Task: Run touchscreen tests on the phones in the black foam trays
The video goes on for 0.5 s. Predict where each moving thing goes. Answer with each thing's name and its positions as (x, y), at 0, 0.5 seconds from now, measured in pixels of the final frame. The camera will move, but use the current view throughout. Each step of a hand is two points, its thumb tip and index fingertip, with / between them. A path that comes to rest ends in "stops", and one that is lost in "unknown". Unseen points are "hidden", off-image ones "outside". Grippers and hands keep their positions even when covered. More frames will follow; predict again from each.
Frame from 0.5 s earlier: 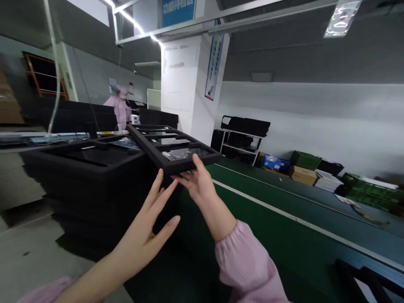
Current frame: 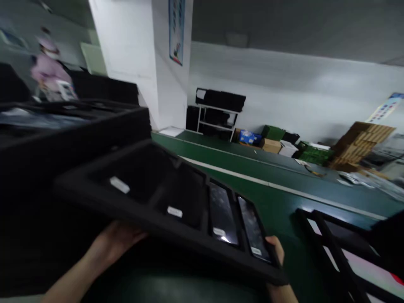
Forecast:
black foam tray with four phones: (189, 202) (231, 243)
right hand: (253, 219)/(246, 219) (251, 256)/(248, 246)

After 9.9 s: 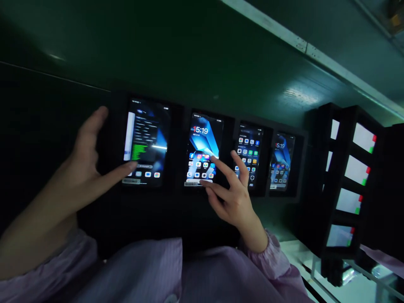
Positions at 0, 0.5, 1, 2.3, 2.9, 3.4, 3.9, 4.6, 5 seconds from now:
black foam tray with four phones: (220, 152) (220, 152) (220, 152) (220, 152) (224, 154) (203, 151) (181, 150) (177, 151) (177, 151)
left hand: (139, 175)/(95, 106) (143, 153)/(98, 100) (152, 158)/(95, 95) (128, 142)/(91, 96) (133, 142)/(98, 98) unknown
right hand: (210, 185)/(200, 183) (206, 181)/(199, 166) (206, 178)/(204, 164) (213, 172)/(214, 158) (223, 174)/(221, 161) (284, 190)/(271, 181) (257, 199)/(247, 196) (273, 196)/(260, 190) (273, 194)/(260, 189)

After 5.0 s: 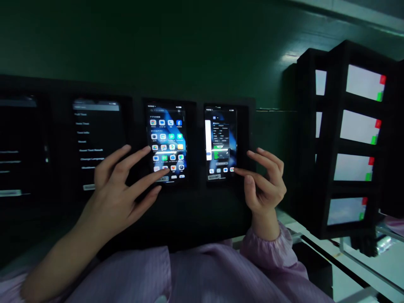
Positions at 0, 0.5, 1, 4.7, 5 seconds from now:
black foam tray with four phones: (129, 144) (129, 144) (129, 144) (129, 144) (174, 135)
left hand: (155, 182)/(165, 171) (157, 188)/(167, 179) (155, 186)/(164, 170) unknown
right hand: (247, 172)/(234, 169) (246, 172)/(232, 170) (247, 169)/(233, 165) (165, 154)/(180, 153) (155, 150)/(170, 150)

